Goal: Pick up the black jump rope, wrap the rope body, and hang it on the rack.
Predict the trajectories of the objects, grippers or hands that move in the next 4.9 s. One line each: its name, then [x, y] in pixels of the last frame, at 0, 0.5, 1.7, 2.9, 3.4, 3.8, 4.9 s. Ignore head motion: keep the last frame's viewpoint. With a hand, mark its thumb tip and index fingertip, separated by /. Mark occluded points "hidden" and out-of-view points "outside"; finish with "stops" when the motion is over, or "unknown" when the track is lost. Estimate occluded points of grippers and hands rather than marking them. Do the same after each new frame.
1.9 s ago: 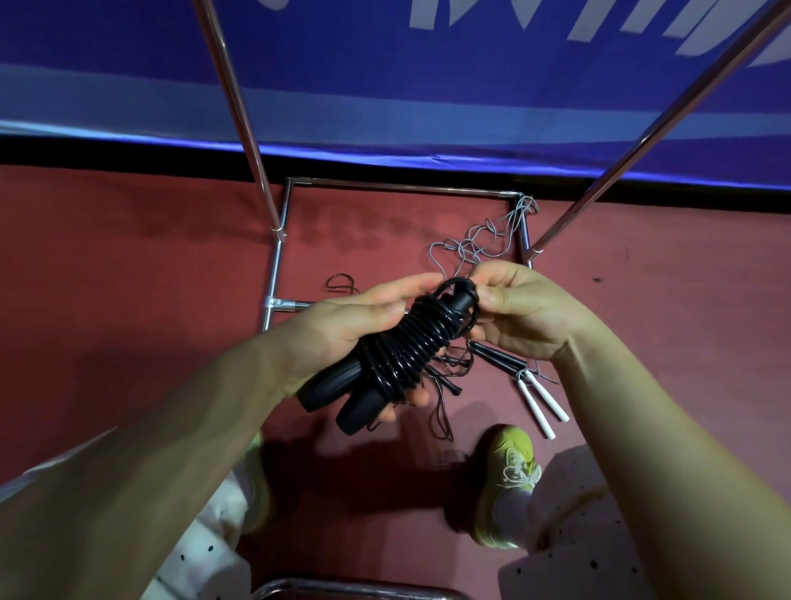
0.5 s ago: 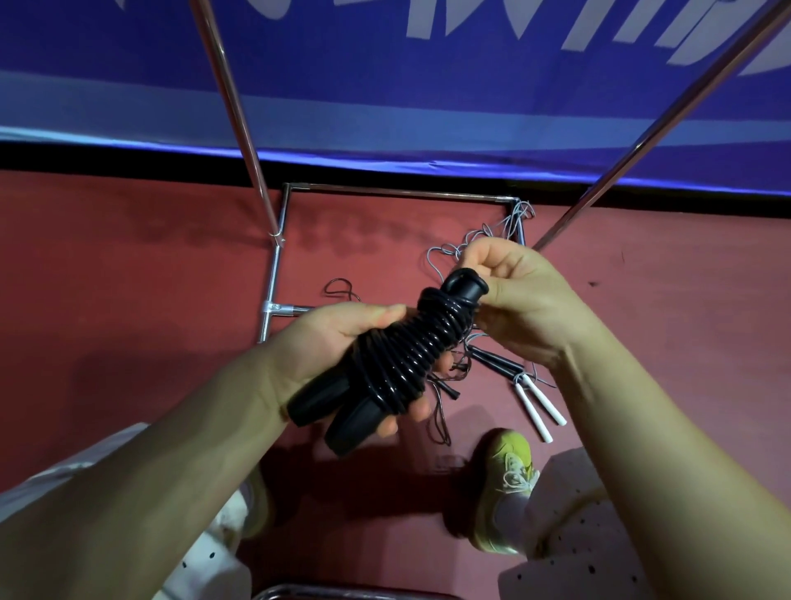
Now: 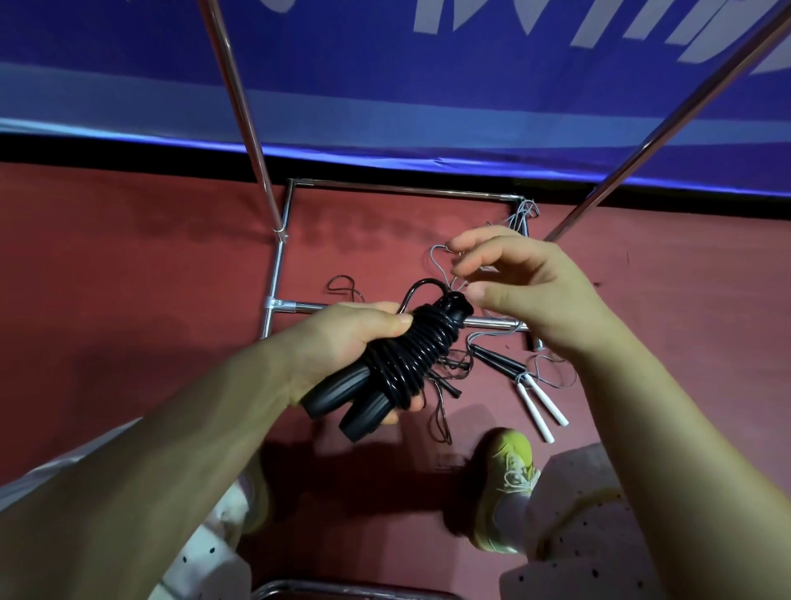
black jump rope with thick handles: [395, 359] [395, 362] outside outside outside stops
black jump rope with slim handles: [442, 381] [442, 381] [442, 381] [442, 381] [442, 381] [442, 381] [427, 339]
right hand: [460, 301]/[455, 275] [448, 290]/[449, 298] unknown

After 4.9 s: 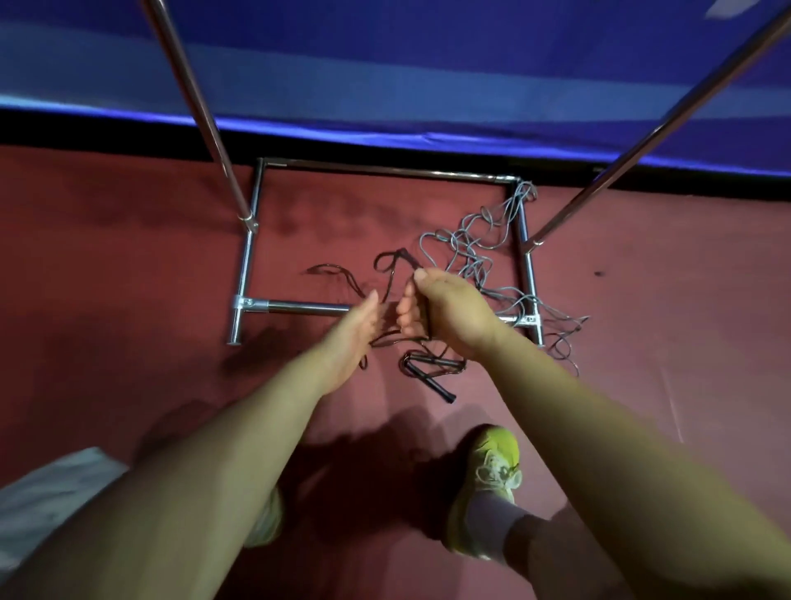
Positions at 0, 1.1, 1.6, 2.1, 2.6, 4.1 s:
black jump rope with slim handles: [420, 353] [427, 389] [395, 413] [396, 402] [402, 430] [345, 374]
left hand: [380, 290]/[410, 305] outside [480, 221]/[509, 235] outside/[443, 96] [439, 237]/[468, 262] [393, 358]/[415, 346]
right hand: [414, 275]/[408, 296] [397, 178]/[396, 237] outside/[435, 115] [422, 119]/[473, 196] [570, 124]/[421, 200] [513, 233]/[485, 287]

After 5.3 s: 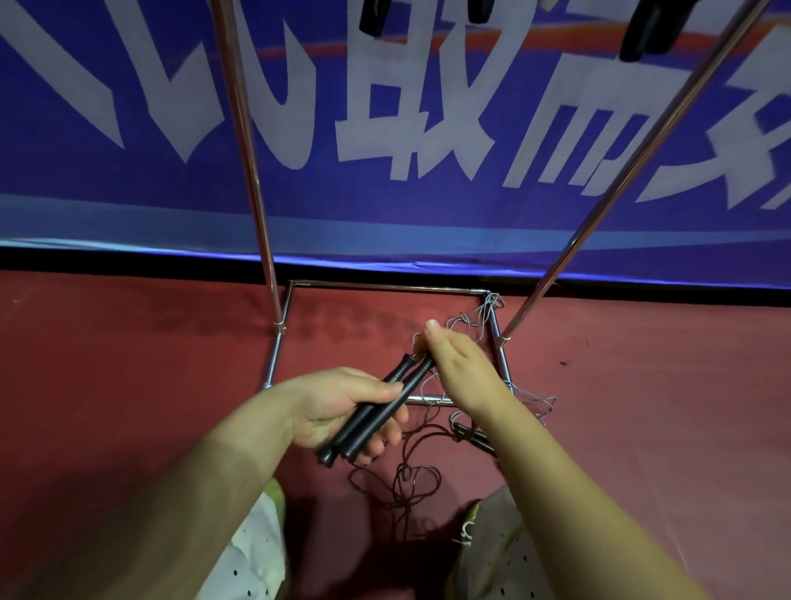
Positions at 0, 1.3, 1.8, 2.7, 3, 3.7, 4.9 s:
black jump rope with slim handles: [374, 412] [382, 356] [426, 405] [406, 335] [393, 322] [434, 383] [417, 344]
left hand: [403, 390]/[402, 421] [410, 344]/[419, 340] [448, 427]/[462, 420] [421, 343]/[423, 314] [403, 322]/[398, 327] [440, 398]/[425, 393] [409, 315]/[425, 368]
right hand: [421, 317]/[424, 359] [439, 363]/[430, 358] [422, 344]/[442, 358] [414, 331]/[455, 360] [408, 339]/[422, 370] [429, 344]/[439, 345] [443, 310]/[438, 342]

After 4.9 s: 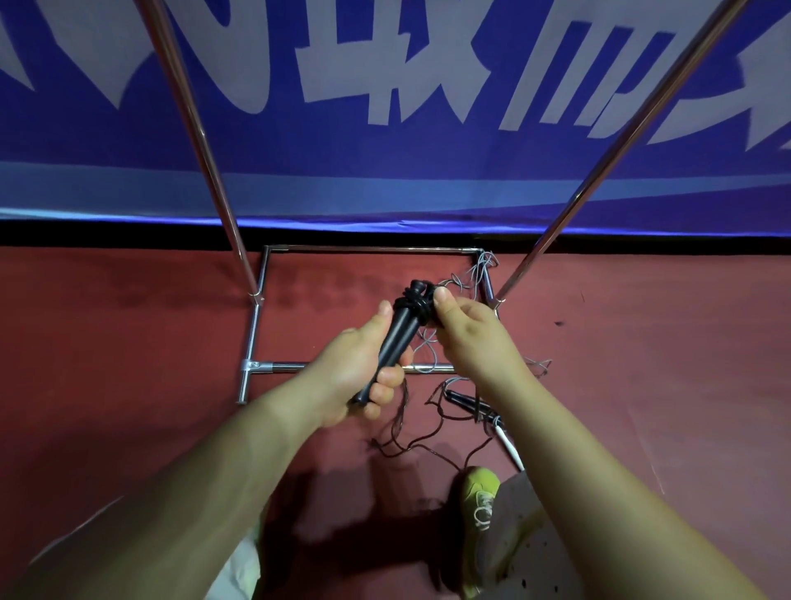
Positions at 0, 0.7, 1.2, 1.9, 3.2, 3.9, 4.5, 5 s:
black jump rope with slim handles: [403, 328] [397, 333] [393, 341] [398, 316] [427, 349] [407, 341] [408, 322] [376, 287]
left hand: [391, 295]/[412, 358] [395, 333]/[362, 343] [399, 347]/[391, 360] [390, 323]/[373, 360] [411, 353]/[425, 392] [409, 367]/[378, 359] [395, 312]/[398, 376] [351, 297]/[352, 336]
right hand: [433, 286]/[427, 325] [412, 305]/[404, 369] [420, 308]/[421, 357] [413, 303]/[393, 351] [440, 296]/[427, 343] [407, 322]/[414, 357] [421, 296]/[415, 360] [394, 328]/[389, 361]

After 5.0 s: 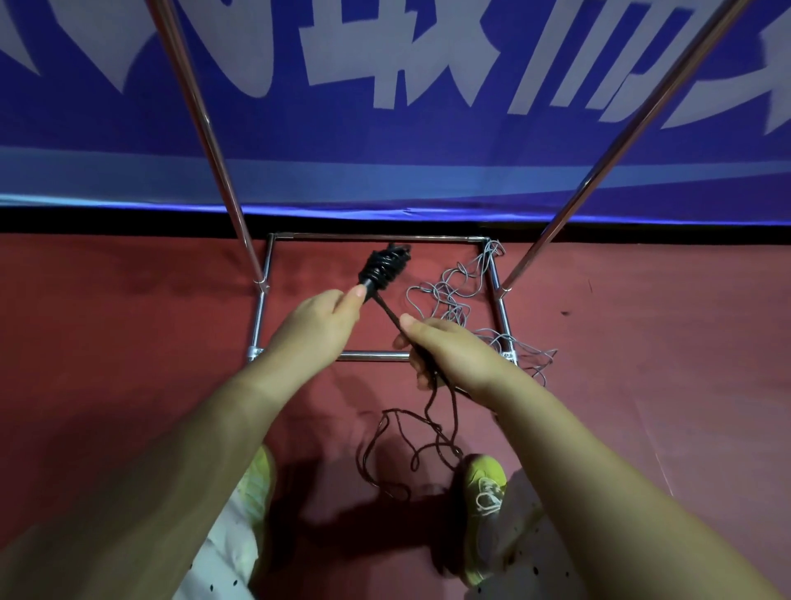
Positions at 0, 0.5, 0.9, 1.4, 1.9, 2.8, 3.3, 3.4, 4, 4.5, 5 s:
black jump rope with slim handles: [381, 272] [397, 316] [427, 382] [417, 282] [421, 307] [413, 286] [433, 285] [432, 271] [359, 236] [357, 235] [265, 228]
left hand: [356, 282]/[356, 322] [380, 317]/[371, 308] [409, 377]/[403, 368] [390, 290]/[389, 326] [421, 328]/[399, 321] [389, 283]/[373, 335] [406, 284]/[415, 328] [400, 273]/[426, 310] [330, 241]/[387, 272] [329, 243]/[384, 273] [236, 235]/[292, 260]
right hand: [399, 314]/[393, 346] [424, 361]/[425, 362] [420, 352]/[424, 351] [455, 250]/[420, 300] [423, 300]/[433, 315] [423, 277]/[395, 333] [418, 389]/[423, 375] [423, 355]/[430, 340] [392, 341]/[417, 314] [380, 356]/[375, 371] [498, 326]/[482, 351]

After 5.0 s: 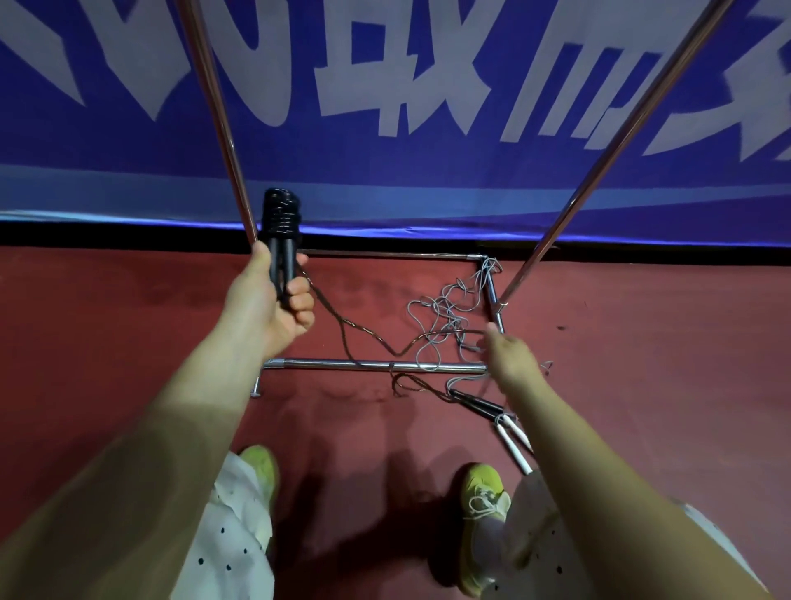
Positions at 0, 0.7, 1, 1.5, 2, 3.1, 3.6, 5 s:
black jump rope with slim handles: [282, 235] [384, 268] [405, 284] [433, 308] [406, 282] [415, 296] [408, 288] [397, 289]
left hand: [258, 240]/[305, 261] [360, 262]/[377, 299] [383, 281]/[381, 314] [403, 316]/[405, 275] [376, 276]/[408, 331] [402, 322]/[386, 323] [383, 288]/[399, 330] [389, 318]/[371, 317]
right hand: [489, 328]/[475, 351] [403, 307]/[403, 334] [406, 312]/[409, 345] [413, 298]/[421, 339] [410, 278]/[405, 331] [401, 300]/[402, 336] [398, 294]/[395, 326] [390, 297]/[385, 338]

